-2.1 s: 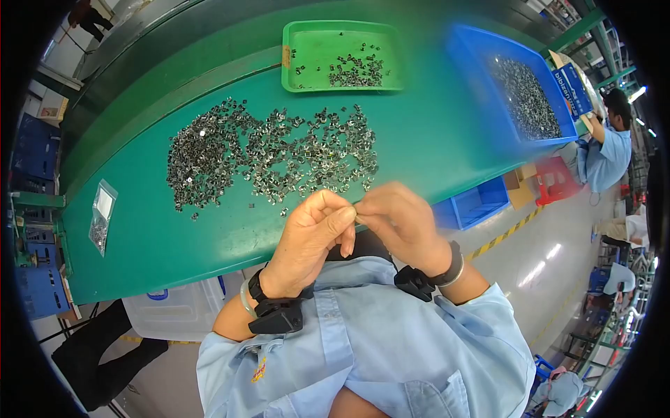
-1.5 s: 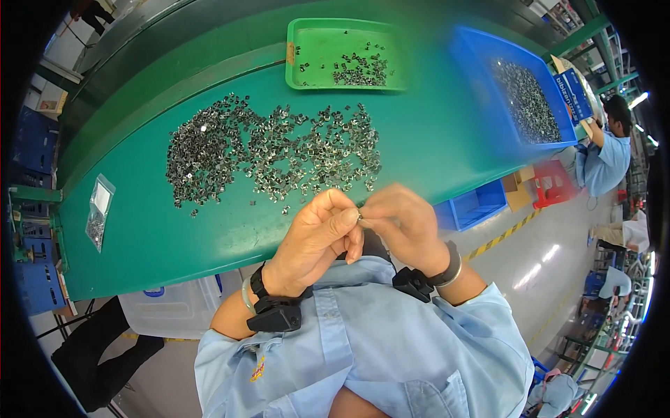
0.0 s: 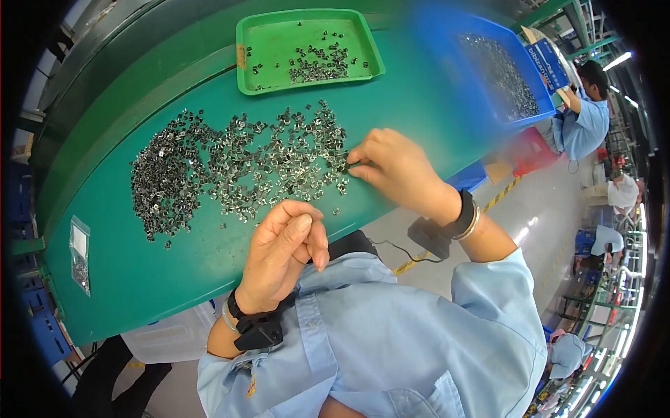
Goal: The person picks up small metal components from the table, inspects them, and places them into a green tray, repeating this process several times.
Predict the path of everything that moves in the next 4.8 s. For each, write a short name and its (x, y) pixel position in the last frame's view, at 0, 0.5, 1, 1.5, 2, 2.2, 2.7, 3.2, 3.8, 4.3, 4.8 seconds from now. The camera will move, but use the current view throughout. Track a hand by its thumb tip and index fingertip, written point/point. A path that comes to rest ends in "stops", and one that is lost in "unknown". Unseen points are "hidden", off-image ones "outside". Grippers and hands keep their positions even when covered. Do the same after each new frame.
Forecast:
small metal component: hidden hidden (345, 152) (335, 192) (319, 209) (318, 210) (324, 220) (328, 224) (326, 219) (328, 211) hidden
left hand: (300, 218)/(318, 216) (307, 213)/(323, 212) (304, 213)/(320, 212) (314, 199)/(327, 197) (307, 209)/(321, 207) (307, 212)/(318, 210) (307, 215)/(316, 223) (309, 218)/(320, 223) (314, 217)/(319, 221) (316, 211)/(327, 214) (289, 206)/(306, 203)
right hand: (361, 170)/(359, 160) (353, 169)/(352, 161) (359, 154)/(358, 145) (348, 192)/(347, 182) (331, 213)/(327, 201) (329, 216)/(325, 205) (331, 226)/(329, 212) (335, 226)/(336, 216) (330, 224)/(334, 216) (332, 213)/(337, 204) (347, 57)/(347, 53)

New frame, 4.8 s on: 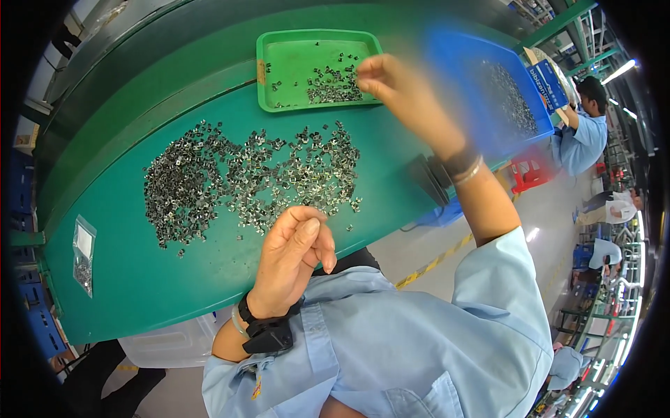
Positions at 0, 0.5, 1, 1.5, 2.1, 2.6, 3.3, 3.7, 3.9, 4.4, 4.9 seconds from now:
small metal component: hidden (356, 202) (348, 215) (333, 217) (332, 221) (335, 226) (339, 229) (343, 232) (344, 238) (344, 238) (341, 221)
left hand: (307, 221)/(322, 218) (314, 223)/(324, 220) (332, 213)/(341, 214) (320, 219)/(333, 213) (318, 225)/(331, 217) (321, 226)/(332, 226) (327, 229)/(332, 229) (325, 227)/(337, 229) (326, 232)/(337, 236) (332, 233)/(335, 237) (326, 220)/(338, 222)
right hand: (363, 81)/(363, 76) (369, 204)/(366, 194) (363, 215)/(363, 206) (342, 221)/(344, 206) (345, 225)/(345, 214) (345, 231)/(345, 221) (346, 237)/(346, 225) (348, 237)/(351, 228) (348, 240)/(351, 233) (347, 241)/(350, 234) (350, 219)/(354, 210)

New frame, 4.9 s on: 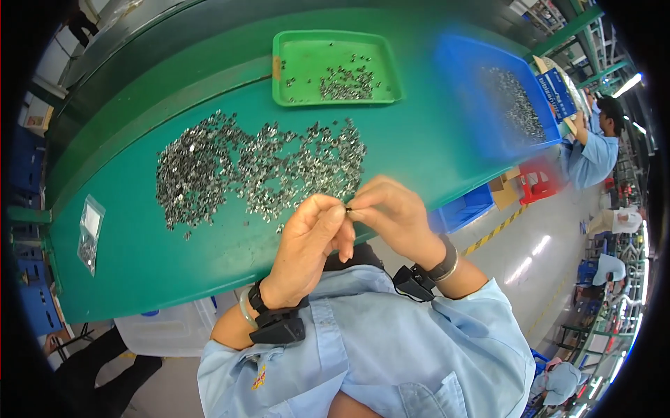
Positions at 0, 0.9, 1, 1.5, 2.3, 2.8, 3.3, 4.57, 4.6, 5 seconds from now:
small metal component: hidden (361, 196) (362, 195) (376, 181) (341, 213) (341, 208) (341, 211) (352, 220) (352, 220) (352, 226)
left hand: (333, 208)/(344, 211) (317, 209)/(330, 209) (319, 210)/(331, 209) (328, 210)/(340, 208) (330, 213)/(341, 209) (327, 214)/(337, 216) (332, 218)/(338, 216) (342, 216)/(347, 223) (342, 216)/(347, 222) (333, 215)/(346, 221)
right hand: (356, 210)/(361, 201) (369, 204)/(376, 194) (370, 203)/(377, 195) (385, 187)/(386, 180) (354, 217)/(352, 205) (350, 217)/(349, 203) (351, 218)/(351, 207) (360, 226)/(361, 215) (360, 227)/(361, 215) (356, 229)/(360, 221)

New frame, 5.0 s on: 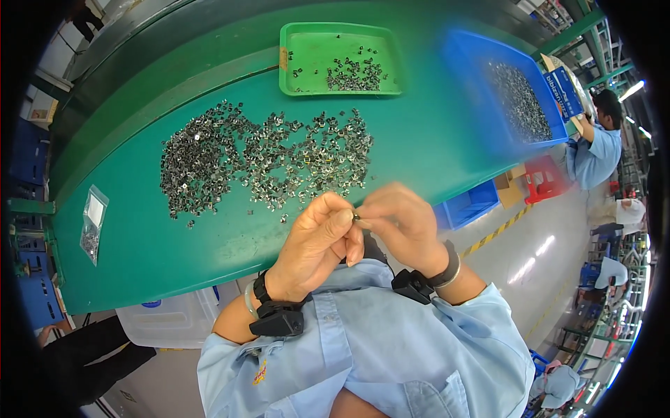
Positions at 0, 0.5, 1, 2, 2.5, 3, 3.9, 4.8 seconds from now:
left hand: (337, 206)/(350, 212) (347, 211)/(350, 218) (349, 204)/(352, 212) (329, 225)/(341, 220) (335, 210)/(349, 211) (336, 211)/(345, 211) (342, 213)/(346, 214) (341, 215)/(346, 222)

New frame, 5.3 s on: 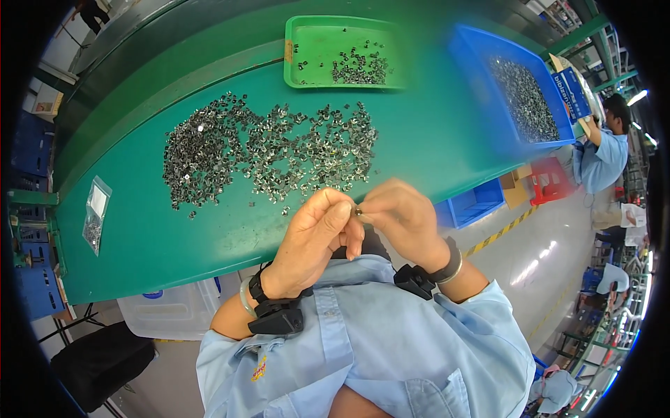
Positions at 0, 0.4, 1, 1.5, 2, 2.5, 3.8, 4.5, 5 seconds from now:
small metal component: (376, 171) (376, 171) (376, 171) (379, 173) (353, 198) (354, 200) (359, 214) hidden hidden
left hand: (346, 206)/(350, 209) (345, 201)/(355, 203) (333, 200)/(345, 197) (339, 201)/(350, 197) (344, 198)/(354, 204) (341, 201)/(353, 203) (344, 205)/(351, 212) (329, 197)/(344, 191) (334, 205)/(347, 199)
right hand: (362, 218)/(367, 210) (363, 209)/(369, 198) (408, 85)/(409, 80) (385, 182)/(386, 170) (363, 209)/(363, 195) (362, 208)/(362, 198) (362, 217)/(365, 211) (382, 62)/(379, 55) (414, 115)/(407, 108)

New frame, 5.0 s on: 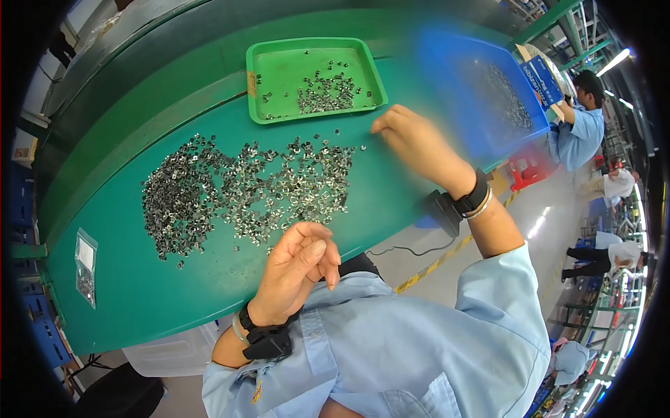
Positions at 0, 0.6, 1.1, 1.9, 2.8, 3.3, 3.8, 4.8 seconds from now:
small metal component: (362, 147) (358, 173) (335, 221) (339, 237) (345, 244) (346, 248) (348, 241) hidden
left hand: (316, 242)/(328, 234) (320, 236)/(331, 230) (323, 226)/(331, 222) (330, 241)/(339, 237) (334, 244)/(339, 247) (332, 245)/(339, 247) (332, 236)/(340, 242) (314, 232)/(328, 235)
right hand: (385, 136)/(377, 129) (365, 182)/(364, 169) (351, 226)/(332, 213) (348, 238)/(349, 230) (351, 247)/(354, 238) (350, 250)/(354, 244) (350, 244)/(355, 238) (363, 147)/(357, 138)

